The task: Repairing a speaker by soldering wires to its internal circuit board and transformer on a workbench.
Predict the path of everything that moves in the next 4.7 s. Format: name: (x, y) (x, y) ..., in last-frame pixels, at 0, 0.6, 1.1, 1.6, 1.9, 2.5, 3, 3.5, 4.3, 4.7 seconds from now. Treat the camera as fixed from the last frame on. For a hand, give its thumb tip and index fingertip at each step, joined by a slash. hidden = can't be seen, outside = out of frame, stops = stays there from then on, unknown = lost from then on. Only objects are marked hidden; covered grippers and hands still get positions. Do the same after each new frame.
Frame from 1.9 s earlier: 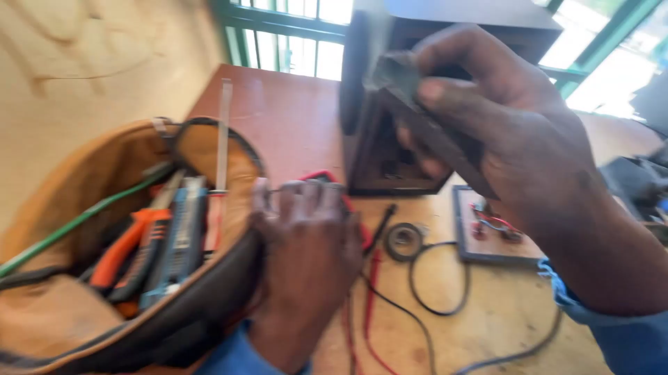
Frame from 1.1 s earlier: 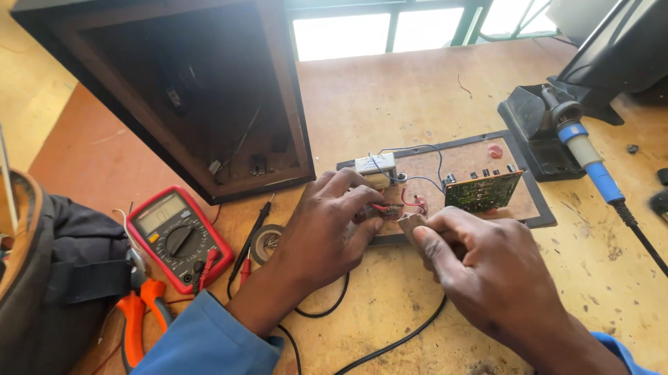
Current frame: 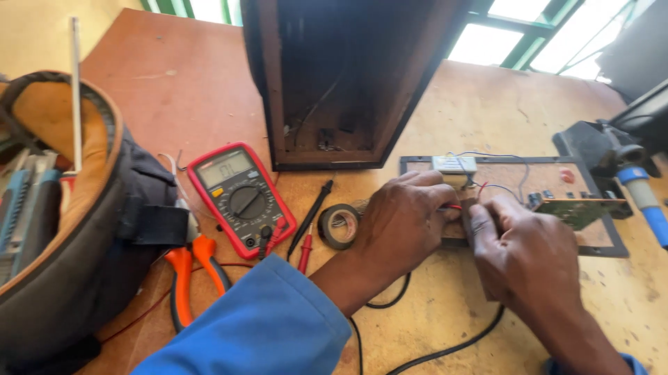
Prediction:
flat dark metal blade: (478, 245) (471, 232) (472, 246) (476, 246) (476, 247) (474, 246) (471, 244) stops
left hand: (442, 211)/(458, 204) (454, 208)/(448, 214) (441, 210)/(453, 200) (450, 200)/(448, 205) (452, 201)/(448, 205) (443, 186)/(438, 195) (448, 198)/(447, 201) (448, 205)/(446, 205) (448, 208)/(445, 208) (446, 211)/(446, 205)
right hand: (475, 211)/(481, 224) (471, 195)/(477, 223) (471, 211)/(475, 224) (476, 207)/(477, 235) (470, 207)/(470, 231) (469, 206)/(472, 234) (470, 206)/(469, 229) (464, 195)/(465, 224) (473, 201)/(468, 222) (470, 198)/(467, 210)

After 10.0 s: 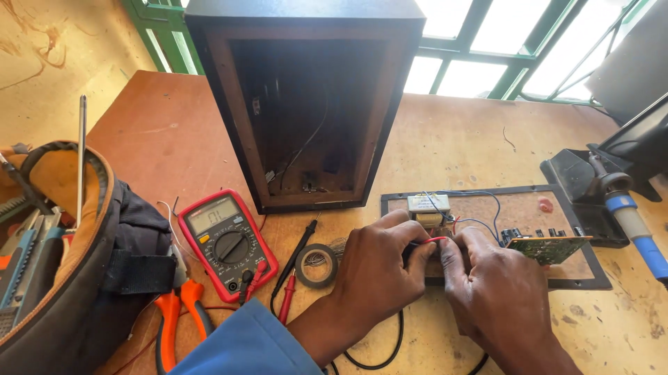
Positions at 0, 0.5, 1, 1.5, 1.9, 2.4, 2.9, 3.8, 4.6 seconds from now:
flat dark metal blade: (445, 273) (445, 276) (448, 276) (446, 282) (475, 287) (474, 313) (470, 320) stops
left hand: (430, 246)/(425, 248) (429, 247)/(426, 249) (427, 246)/(423, 243) (425, 242)/(420, 244) (426, 244)/(418, 245) (446, 239)/(441, 244) (455, 250)/(453, 248) (450, 241)/(440, 247) (448, 241)/(443, 247)
right hand: (447, 244)/(459, 259) (448, 241)/(459, 258) (451, 243)/(458, 248) (447, 238)/(454, 252) (474, 245)/(475, 265) (455, 316)/(459, 295) (453, 277)/(473, 246) (458, 293)/(466, 260) (459, 301)/(465, 269)

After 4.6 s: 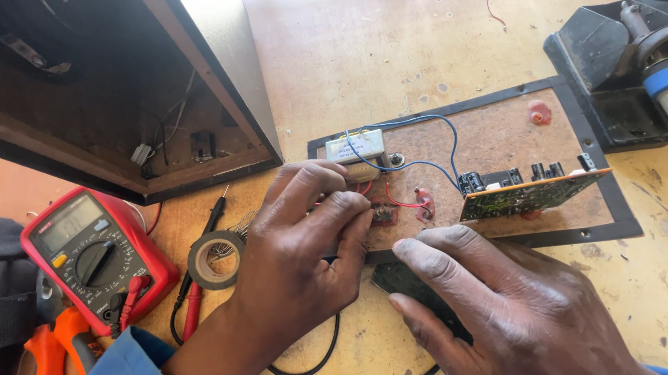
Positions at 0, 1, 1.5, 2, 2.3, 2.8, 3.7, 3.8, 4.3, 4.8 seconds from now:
left hand: (366, 206)/(364, 214) (363, 197)/(355, 218) (362, 195)/(354, 219) (366, 210)/(344, 221) (364, 222)/(348, 238) (340, 234)/(358, 227) (340, 214)/(341, 228) (339, 212)/(347, 226) (347, 221)/(350, 231) (347, 221)/(354, 232)
right hand: (395, 290)/(400, 242) (394, 296)/(402, 249) (393, 294)/(398, 250) (396, 265)/(400, 235) (371, 237)/(378, 223) (394, 226)/(386, 235) (408, 226)/(415, 245) (405, 229)/(416, 244) (393, 241)/(412, 253) (392, 256)/(405, 252)

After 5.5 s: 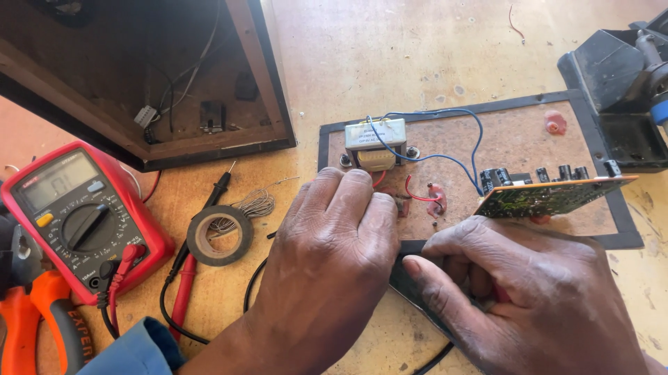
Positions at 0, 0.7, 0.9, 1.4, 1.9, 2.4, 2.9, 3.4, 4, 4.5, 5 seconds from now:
speaker back panel with transformer and circuit board: (472, 175) (472, 175) (472, 175) (489, 164) (433, 123) (456, 94) (503, 89) (533, 99) (568, 125) (579, 131) (588, 123)
left hand: (373, 228)/(375, 238) (345, 199)/(330, 209) (342, 215)/(318, 248) (380, 235)/(314, 258) (458, 237)/(373, 71) (385, 251)/(381, 152) (407, 282)/(447, 173) (427, 306)/(454, 208) (415, 318)/(506, 245) unknown
right hand: (413, 262)/(425, 259) (427, 240)/(445, 238) (420, 251)/(476, 149) (531, 192)/(558, 149) (527, 191)/(579, 166) (456, 246)/(487, 159) (468, 248)/(503, 184) (575, 294)/(600, 207) (607, 238)/(636, 189) (603, 237)/(585, 228) (544, 235)/(577, 179)

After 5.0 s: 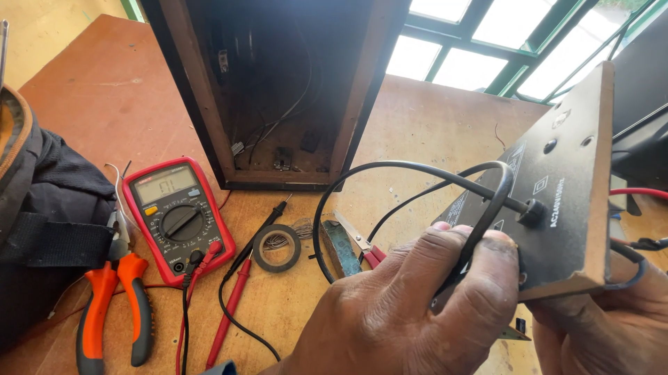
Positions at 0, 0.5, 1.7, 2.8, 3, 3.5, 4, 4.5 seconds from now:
speaker back panel with transformer and circuit board: (543, 208) (546, 210) (543, 208) (532, 197) (527, 200) (518, 194) (497, 182) (494, 184)
left hand: (486, 294)/(508, 239) (479, 286)/(508, 241) (487, 269)/(506, 238) (456, 276)/(486, 225) (443, 269)/(482, 227) (444, 265)/(475, 220) (439, 266)/(467, 212) (460, 238)/(478, 220)
right hand: (517, 266)/(536, 237) (531, 273)/(543, 249) (530, 259)/(507, 287) (536, 254)/(516, 237) (541, 259)/(498, 256) (545, 261)/(471, 232) (513, 232)/(497, 228) (516, 211)/(491, 218)

